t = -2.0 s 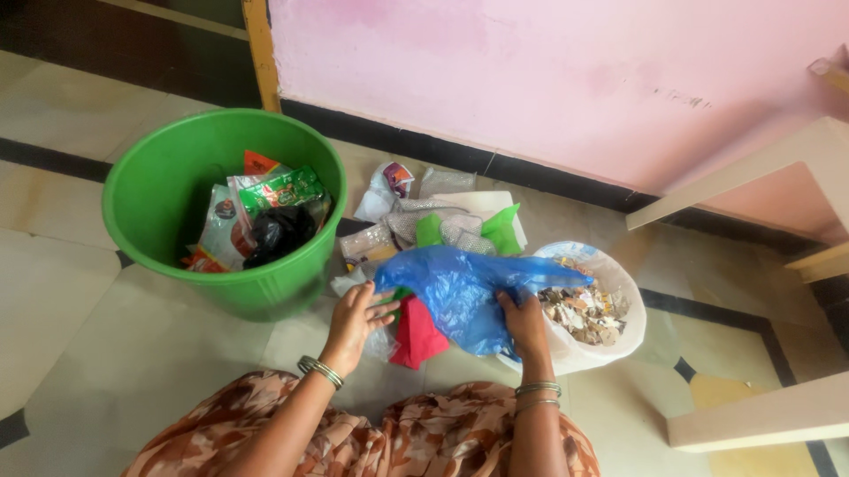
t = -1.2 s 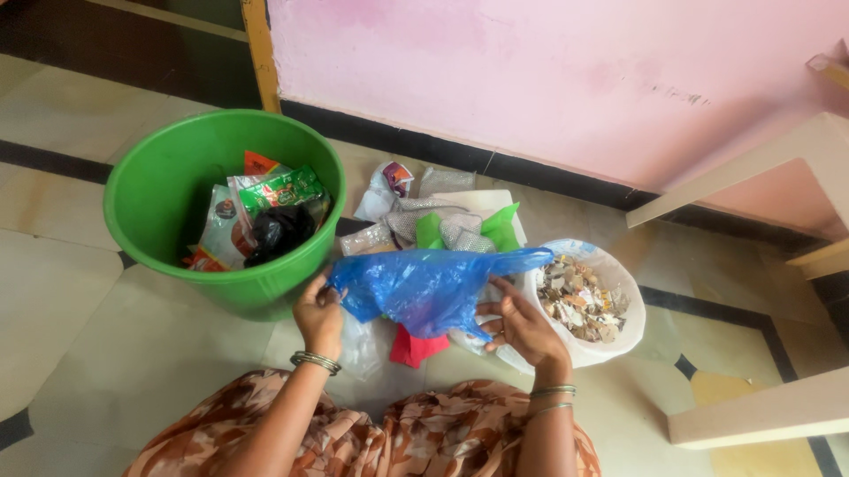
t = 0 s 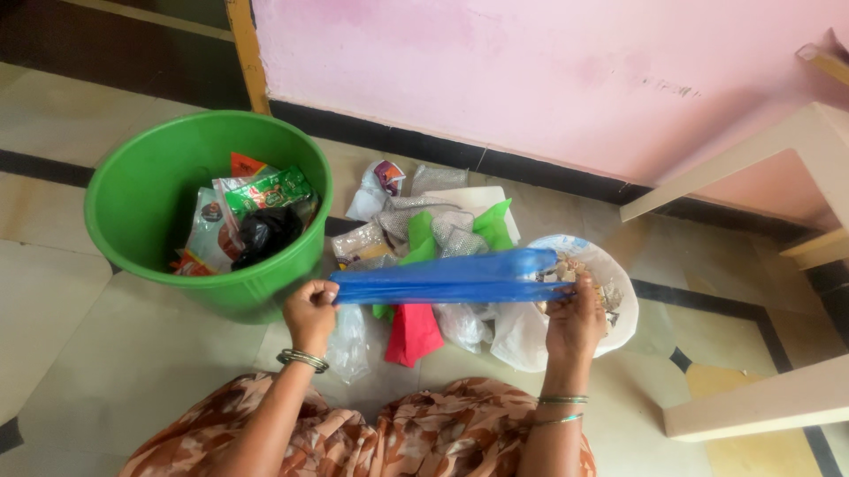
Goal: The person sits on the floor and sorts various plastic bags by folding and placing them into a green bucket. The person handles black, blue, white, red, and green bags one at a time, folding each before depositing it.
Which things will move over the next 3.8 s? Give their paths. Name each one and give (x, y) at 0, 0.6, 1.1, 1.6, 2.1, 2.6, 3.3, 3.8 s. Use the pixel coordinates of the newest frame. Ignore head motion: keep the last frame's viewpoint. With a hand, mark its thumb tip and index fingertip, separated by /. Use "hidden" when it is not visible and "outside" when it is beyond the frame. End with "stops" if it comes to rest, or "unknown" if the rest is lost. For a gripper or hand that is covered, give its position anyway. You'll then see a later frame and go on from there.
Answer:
blue plastic bag: (444, 281) (436, 270) (430, 265) (432, 255) (432, 270) (468, 301) (408, 323) (416, 323)
left hand: (334, 289)/(338, 289) (342, 312)/(352, 299) (348, 308)/(347, 289) (381, 318)/(376, 301) (401, 315)/(409, 307) (355, 281)/(375, 285) (376, 321)/(379, 285) (400, 305)/(393, 285)
right hand: (585, 281)/(577, 277) (563, 283)/(570, 275) (567, 281)/(577, 280) (449, 295)/(446, 293) (467, 294)/(469, 269) (464, 316)/(455, 299) (439, 312)/(433, 279) (413, 302)/(428, 270)

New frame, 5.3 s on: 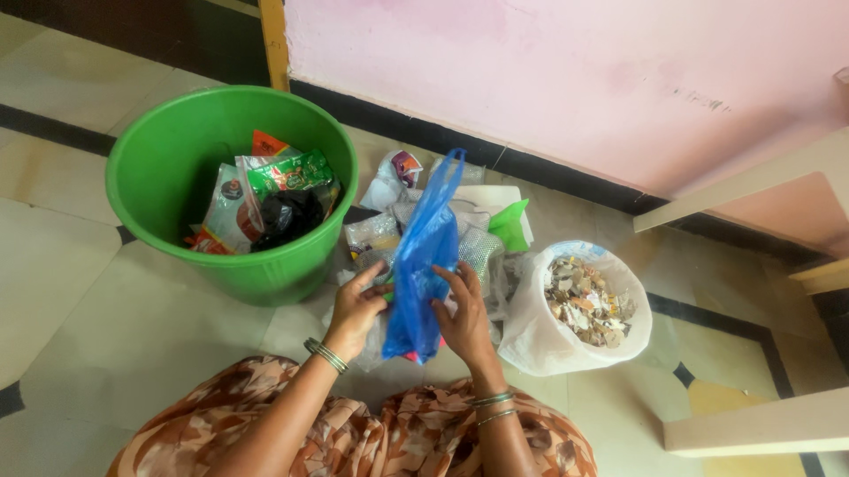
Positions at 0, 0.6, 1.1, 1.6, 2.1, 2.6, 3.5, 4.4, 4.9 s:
blue plastic bag: (422, 276) (420, 284) (423, 292) (418, 293) (439, 283) (449, 304) (451, 334) (392, 294) (415, 319)
left hand: (387, 303)/(385, 261) (405, 315)/(409, 280) (407, 322)/(402, 274) (396, 323)/(403, 274) (413, 304)/(384, 252) (411, 369)/(413, 342) (425, 368)/(466, 350) (381, 290)/(378, 273) (408, 310)/(402, 294)
right hand: (437, 301)/(438, 266) (432, 287)/(428, 280) (405, 301)/(427, 272) (422, 304)/(431, 275) (433, 292)/(437, 280) (470, 283)/(473, 272) (499, 276)/(505, 260) (449, 296)/(441, 281) (416, 312)/(416, 294)

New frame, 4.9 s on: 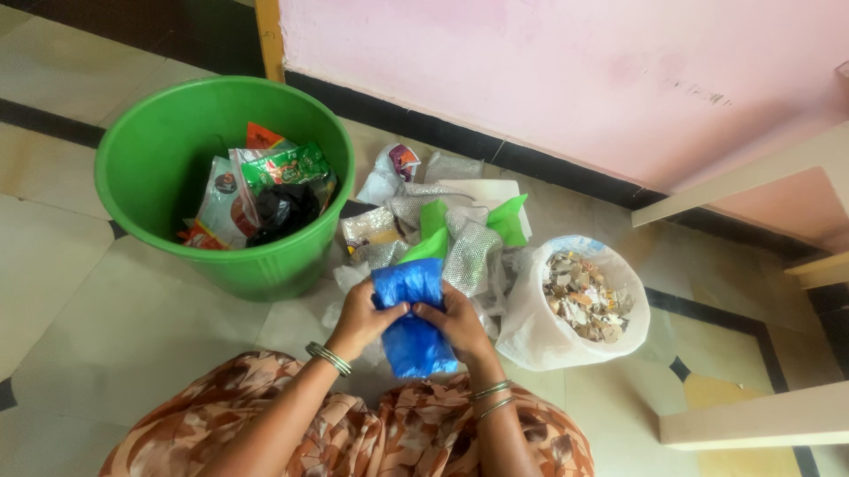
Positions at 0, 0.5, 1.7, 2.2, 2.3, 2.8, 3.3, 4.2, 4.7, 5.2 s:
blue plastic bag: (414, 315) (411, 318) (405, 305) (410, 301) (410, 299) (407, 290) (396, 282) (407, 302) (412, 298) (411, 282)
left hand: (407, 306)/(400, 290) (416, 308)/(407, 287) (389, 299)/(401, 289) (389, 291)/(399, 291) (390, 285)/(399, 289) (404, 292)/(398, 271) (389, 290)/(383, 274) (398, 302)/(401, 290) (398, 293)/(395, 287) (389, 278)/(388, 270)
right hand: (415, 309)/(415, 290) (424, 305)/(423, 307) (432, 309)/(417, 297) (436, 303)/(427, 301) (436, 293)/(426, 284) (407, 300)/(428, 260) (416, 333)/(439, 247) (422, 297)/(415, 286) (430, 297)/(421, 292) (437, 285)/(434, 276)

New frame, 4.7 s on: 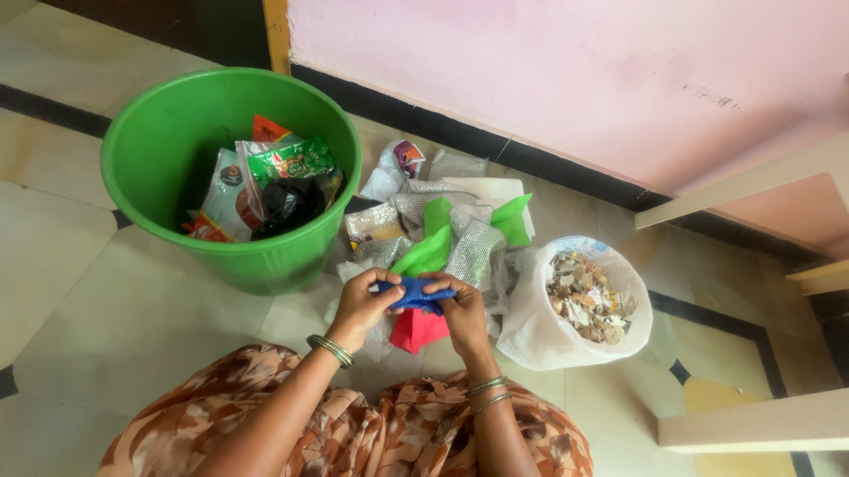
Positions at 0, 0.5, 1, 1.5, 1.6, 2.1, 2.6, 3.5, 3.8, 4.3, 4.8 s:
blue plastic bag: (415, 294) (416, 278) (420, 217) (305, 151) (303, 137) (272, 134) stops
translucent white plastic bag: (340, 294) (340, 294) (340, 294) (352, 303) (364, 305) (391, 307) (397, 341) (436, 283) (457, 275) (479, 281) (424, 288)
left hand: (403, 289)/(400, 283) (395, 274)/(393, 267) (335, 254)/(332, 247) (367, 293)/(364, 273) (381, 324)/(384, 301) (373, 337)/(388, 315) (387, 353)/(381, 328) (314, 288)/(301, 293) (363, 316)/(354, 278) (356, 299)/(326, 269) (386, 301)/(388, 306)
right hand: (435, 294)/(426, 288) (442, 282)/(439, 273) (444, 268)/(439, 238) (321, 217)/(352, 157) (358, 239)/(381, 185) (411, 390)/(439, 329) (437, 351)/(426, 339) (551, 303)/(544, 296) (524, 293)/(515, 284) (500, 298)/(498, 302) (460, 308)/(461, 298)

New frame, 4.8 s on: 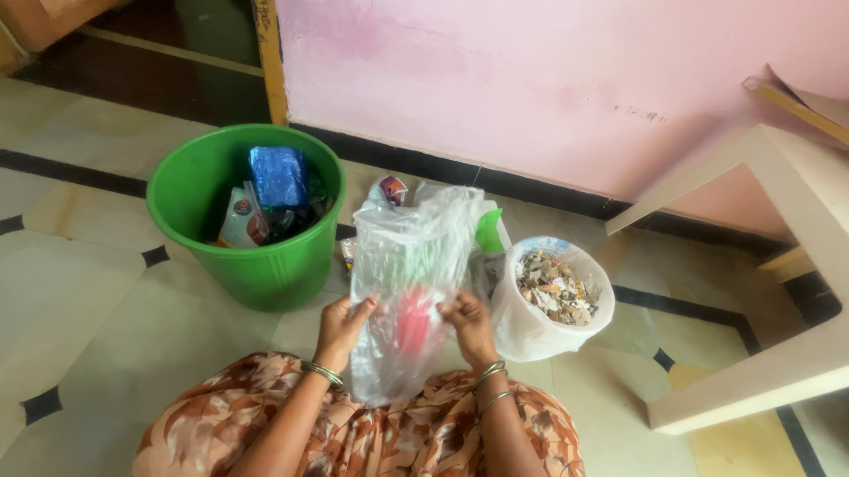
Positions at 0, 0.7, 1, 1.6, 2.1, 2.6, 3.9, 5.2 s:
translucent white plastic bag: (409, 289) (422, 336) (412, 311) (405, 301) (412, 297) (404, 284) (415, 310) (416, 375)
left hand: (377, 300)/(379, 307) (358, 292)/(366, 296) (367, 298)/(360, 283) (379, 299)/(370, 257) (383, 306)/(384, 278) (383, 317)/(365, 255) (389, 302)/(379, 269) (409, 359)/(419, 330)
right hand: (441, 303)/(441, 295) (457, 298)/(460, 297) (456, 300)/(450, 282) (435, 305)/(438, 294) (443, 299)/(450, 292) (451, 301)/(457, 276) (457, 288)/(459, 283) (448, 323)/(449, 324)

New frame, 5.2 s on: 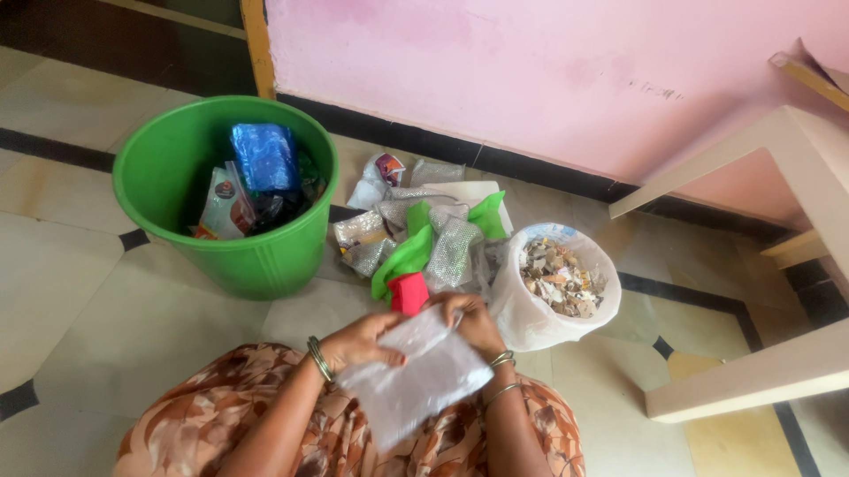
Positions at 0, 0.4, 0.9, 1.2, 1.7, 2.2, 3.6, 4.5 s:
translucent white plastic bag: (415, 375) (402, 291) (401, 298) (415, 284) (399, 301) (421, 314) (428, 337) (394, 302)
left hand: (408, 360)/(419, 328) (387, 302)/(364, 254) (378, 312)/(378, 264) (400, 327)/(412, 277) (393, 308)/(376, 260) (407, 327)/(407, 277) (409, 360)/(439, 328) (392, 307)/(387, 281)
right hand: (448, 318)/(450, 320) (463, 277)/(448, 272) (407, 306)/(428, 273) (417, 303)/(415, 290) (409, 308)/(434, 261) (427, 298)/(458, 251) (448, 284)/(457, 274) (415, 296)/(421, 277)

